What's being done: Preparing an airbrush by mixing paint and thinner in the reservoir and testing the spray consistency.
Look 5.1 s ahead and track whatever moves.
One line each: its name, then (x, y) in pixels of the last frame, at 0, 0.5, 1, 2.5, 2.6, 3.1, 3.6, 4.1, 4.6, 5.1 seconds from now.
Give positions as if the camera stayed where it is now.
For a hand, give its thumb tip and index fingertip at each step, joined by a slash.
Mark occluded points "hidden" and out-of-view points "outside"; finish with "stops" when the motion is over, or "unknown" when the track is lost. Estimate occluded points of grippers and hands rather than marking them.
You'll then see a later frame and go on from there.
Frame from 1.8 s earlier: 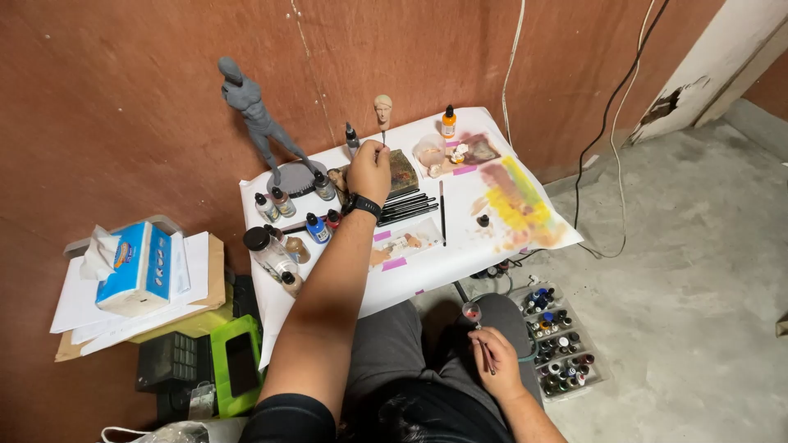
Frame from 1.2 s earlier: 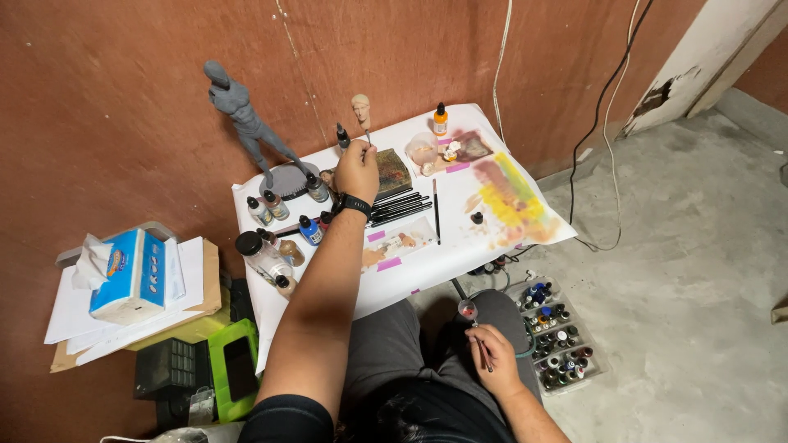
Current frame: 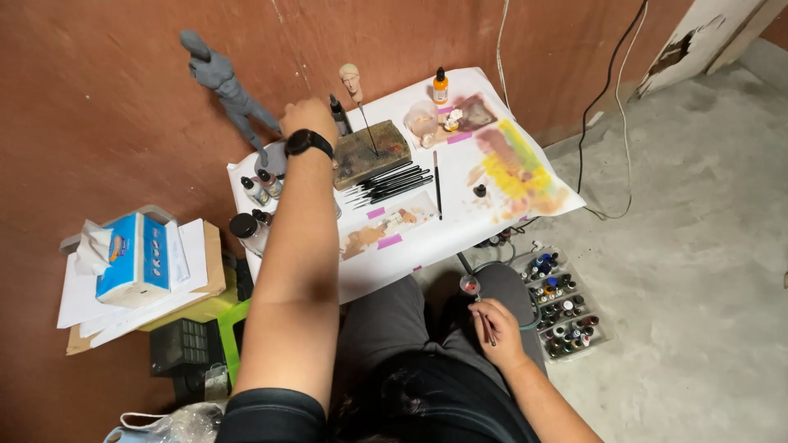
left hand: (318, 120)/(322, 121) (326, 149)/(318, 140) (333, 156)/(324, 153) (332, 95)/(310, 71) (332, 96)/(304, 66) (335, 97)/(315, 68) stops

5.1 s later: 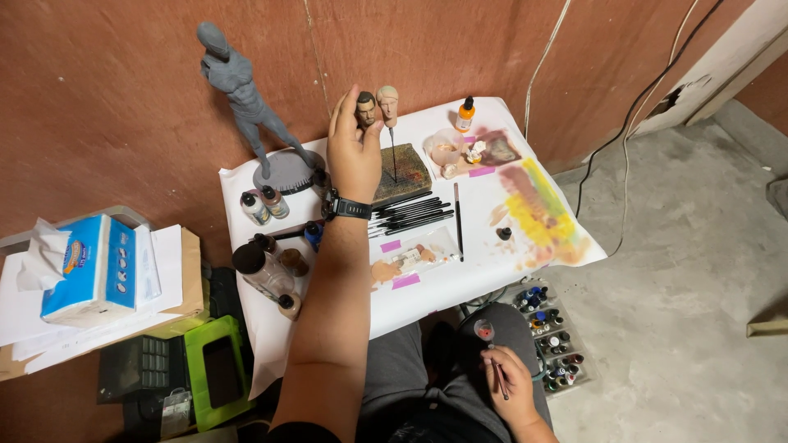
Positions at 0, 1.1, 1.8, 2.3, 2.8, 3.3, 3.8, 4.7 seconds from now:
left hand: (376, 124)/(357, 88) (373, 130)/(356, 89) (372, 129)/(356, 90) (373, 129)/(351, 91) (369, 128)/(343, 97) stops

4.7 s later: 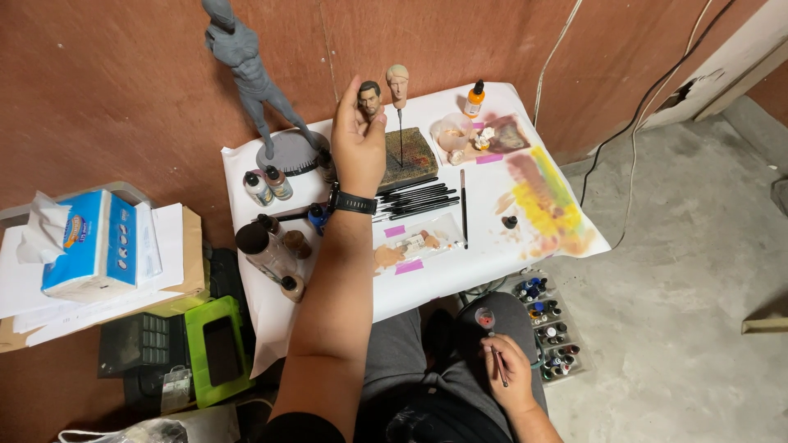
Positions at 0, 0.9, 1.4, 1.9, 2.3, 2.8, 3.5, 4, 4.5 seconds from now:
dark-haired painted figure head: (368, 98) (366, 102) (363, 103) (363, 104) (367, 111) hidden hidden hidden (363, 159)
airbrush with paint cup: (492, 345) (493, 344) (493, 344) (493, 344) (498, 347) (523, 365) (524, 359) (544, 355) (568, 352)
left hand: (382, 115)/(358, 79) (376, 118)/(356, 85) (377, 119)/(351, 86) (377, 120)/(352, 87) (367, 135)/(363, 97) (365, 157)/(359, 135) (368, 156)/(363, 147) (380, 165)/(357, 131) (441, 200)/(440, 229)
right hand: (486, 347)/(482, 344) (486, 347)/(481, 344) (486, 347)/(480, 343) (486, 347)/(481, 343) (493, 350)/(487, 345) (503, 352)/(500, 348) (510, 356)/(505, 348) (531, 354)/(525, 346) (553, 349)/(550, 336)

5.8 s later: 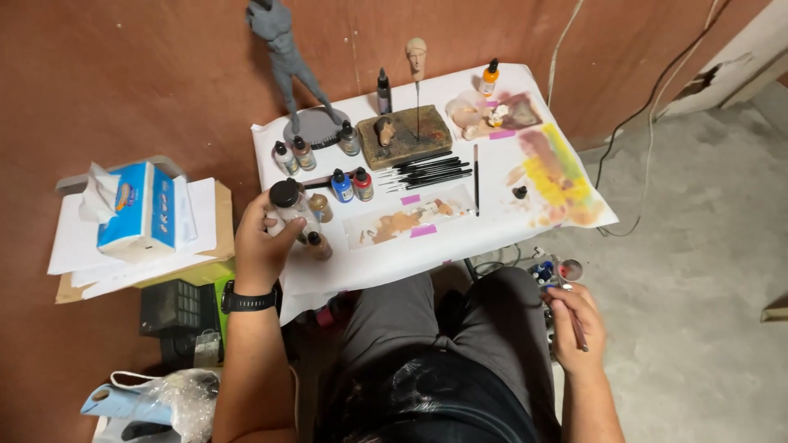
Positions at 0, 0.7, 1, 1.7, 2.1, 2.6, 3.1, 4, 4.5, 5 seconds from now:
clear thinner bottle: (295, 215) (413, 321) (446, 331) (442, 352) (438, 341) (471, 266) (492, 260) (497, 258) stops
black thinner bottle cap: (284, 193) (441, 313) (465, 325) (493, 340) (506, 333) (522, 319) (515, 319) stops
airbrush with paint cup: (573, 302) (533, 311) (505, 312) (507, 322) (526, 320) (535, 313) (529, 315) stops
left hand: (298, 221)/(289, 192) (438, 354)/(421, 293) (473, 350)/(455, 307) (468, 362)/(463, 352) (464, 343)/(470, 348) (490, 286)/(500, 242) (504, 271)/(514, 239) (505, 262)/(520, 241) (509, 262)/(522, 240) (504, 254)/(524, 241)
right hand: (558, 302)/(549, 292) (512, 318)/(511, 304) (480, 331)/(491, 314) (498, 357)/(484, 328) (513, 353)/(499, 314) (507, 334)/(517, 299) (499, 330)/(512, 302) stops

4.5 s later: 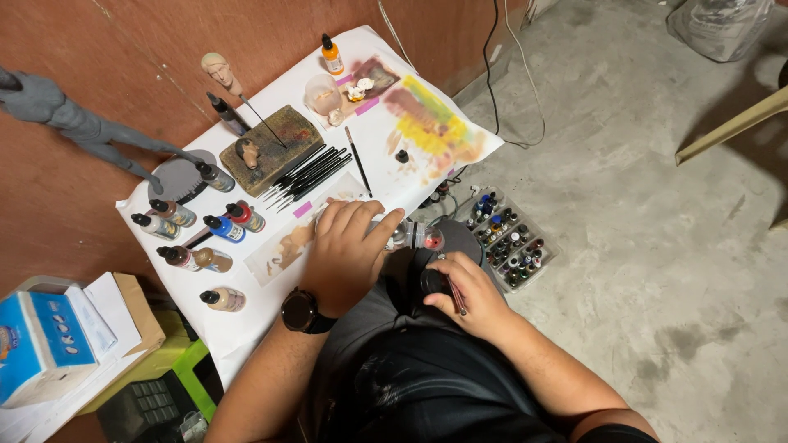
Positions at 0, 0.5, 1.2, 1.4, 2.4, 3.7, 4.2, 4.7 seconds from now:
clear thinner bottle: (394, 236) (393, 237) (384, 246) (385, 257) (403, 296) (330, 287) (140, 298) (178, 276)
black thinner bottle cap: (433, 283) (433, 283) (433, 287) (437, 286) (424, 281) (328, 262) (89, 294) (140, 268)
airbrush with paint cup: (447, 271) (446, 271) (447, 274) (451, 273) (459, 266) (446, 249) (449, 270) (455, 267)
left hand: (398, 238)/(400, 212) (391, 233)/(401, 213) (400, 255)/(387, 220) (401, 270)/(384, 226) (428, 306)/(413, 265) (356, 294)/(315, 265) (141, 297)/(97, 293) (180, 278)/(146, 265)
right hand: (423, 296)/(428, 266) (425, 298)/(427, 268) (428, 305)/(428, 272) (431, 304)/(430, 268) (430, 280)/(439, 264) (436, 260)/(427, 254) (443, 282)/(433, 277) (446, 278)/(438, 276)

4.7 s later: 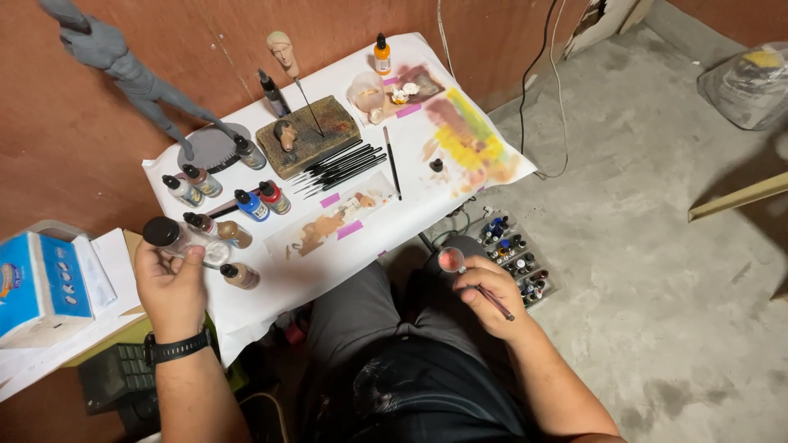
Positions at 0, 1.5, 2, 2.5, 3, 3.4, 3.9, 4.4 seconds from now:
airbrush with paint cup: (474, 284) (515, 272) (519, 273) (523, 274) (522, 278) (525, 277) (524, 284) (519, 282)
left hand: (197, 248)/(167, 229) (381, 324)/(372, 329) (379, 316)/(378, 321) (386, 320)/(376, 322) (389, 320)/(372, 323) stops
right hand: (465, 294)/(455, 290) (507, 277)/(495, 279) (511, 276)/(500, 279) (512, 281)/(501, 276) (512, 278)/(505, 283) (515, 278)/(507, 281) (513, 290)/(502, 284) (509, 285)/(499, 285)

